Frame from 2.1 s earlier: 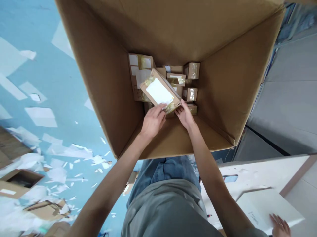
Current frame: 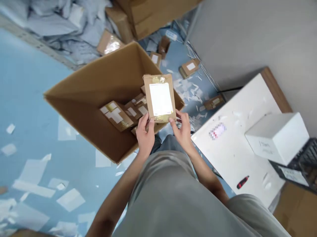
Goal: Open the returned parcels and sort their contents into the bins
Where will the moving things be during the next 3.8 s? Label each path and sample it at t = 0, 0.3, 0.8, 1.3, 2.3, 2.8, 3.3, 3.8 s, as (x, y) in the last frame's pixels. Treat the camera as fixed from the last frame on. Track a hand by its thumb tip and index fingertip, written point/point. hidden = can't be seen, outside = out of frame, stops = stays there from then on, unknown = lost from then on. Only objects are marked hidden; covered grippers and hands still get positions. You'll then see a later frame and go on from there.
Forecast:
small taped parcel with white label: (160, 98) (221, 115) (234, 150) stops
left hand: (152, 119)/(151, 110) (213, 129)/(210, 121) (228, 154)/(230, 151) (216, 146)/(217, 142) (132, 132)/(132, 127) (129, 132)/(125, 132) (132, 129)/(126, 131) (126, 124)/(121, 125)
right hand: (171, 119)/(172, 109) (227, 138)/(228, 129) (239, 161)/(234, 159) (236, 144)/(231, 140) (147, 122)/(145, 122) (132, 125)/(134, 124) (135, 123)/(136, 122) (125, 111)/(127, 110)

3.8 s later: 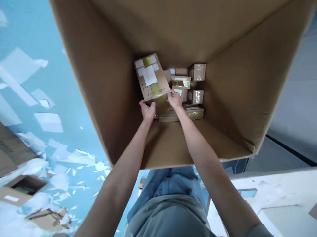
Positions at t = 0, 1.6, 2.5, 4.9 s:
large parcel with labels and handwriting: (153, 79) outside outside outside
left hand: (153, 104)/(146, 99) outside outside unknown

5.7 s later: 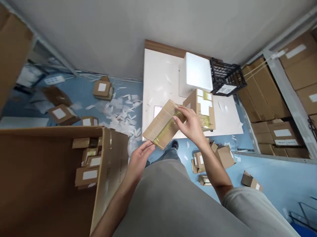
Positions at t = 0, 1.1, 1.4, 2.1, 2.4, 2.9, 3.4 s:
small taped parcel with white label: (177, 114) (177, 114) (177, 115) (200, 106) (208, 105) (215, 102) (219, 105)
large parcel with labels and handwriting: (202, 109) (202, 109) (202, 109) (217, 101) (222, 101) (221, 100) (245, 91)
narrow parcel with yellow tape stripe: (164, 124) (210, 118) (213, 118) (227, 112) (231, 110) (232, 107) hidden
left hand: (157, 145)/(155, 139) (205, 110)/(199, 111) (181, 119)/(171, 120) (201, 113)/(194, 110) (209, 111)/(201, 109) (218, 107)/(210, 108) (243, 107)/(236, 103)
right hand: (173, 116)/(174, 108) (214, 111)/(212, 110) (215, 118)/(211, 118) (227, 115)/(226, 114) (233, 113)/(230, 112) (234, 105)/(228, 105) (258, 99)/(251, 95)

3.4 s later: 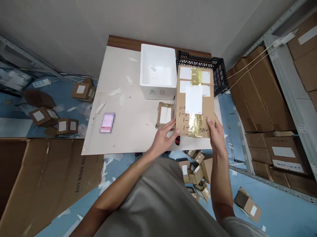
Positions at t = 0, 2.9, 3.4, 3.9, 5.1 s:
large parcel with labels and handwriting: (195, 101) (136, 133) (138, 130) (135, 130) (138, 141)
left hand: (179, 130)/(180, 120) (106, 142)/(114, 138) (109, 145)/(113, 141) (106, 146)/(108, 143) (112, 155)/(114, 147)

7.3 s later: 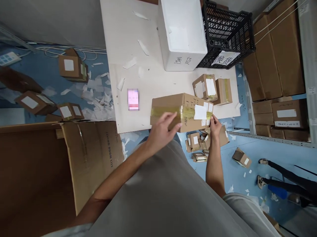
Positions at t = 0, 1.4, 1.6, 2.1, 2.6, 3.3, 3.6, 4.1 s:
large parcel with labels and handwriting: (181, 112) (145, 108) (149, 108) (170, 114) (170, 120) (169, 98) (174, 95) (174, 95)
narrow parcel with yellow tape stripe: (223, 92) (223, 92) (223, 92) (223, 92) (223, 92) (223, 92) (220, 90) (217, 83)
left hand: (180, 123)/(179, 111) (110, 115)/(108, 117) (114, 115)/(113, 117) (150, 116)/(143, 114) (149, 122)/(142, 120) (158, 94)/(149, 84) (215, 94)/(207, 86) unknown
right hand: (211, 116)/(210, 114) (139, 108)/(138, 109) (158, 105)/(159, 104) (195, 113)/(198, 113) (196, 119)/(199, 120) (212, 100)/(211, 98) (214, 101)/(224, 95) (211, 97)/(219, 87)

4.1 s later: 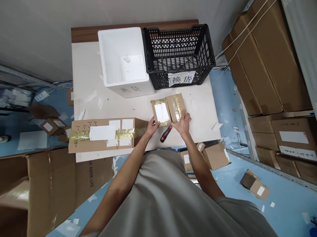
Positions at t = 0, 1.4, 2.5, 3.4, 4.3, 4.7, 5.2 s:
large parcel with labels and handwriting: (105, 134) (112, 134) (113, 142) (112, 141) (118, 139) stops
narrow parcel with yellow tape stripe: (176, 107) (183, 97) stops
red and black utility knife: (166, 134) (161, 136) (80, 150) (76, 152) (106, 144) (131, 137) (135, 138)
right hand: (173, 123)/(184, 111) (160, 135)/(163, 133) (81, 153)/(87, 142) (82, 154)/(82, 145) (111, 143)/(116, 141) (141, 139)/(137, 135) (148, 139)/(139, 135)

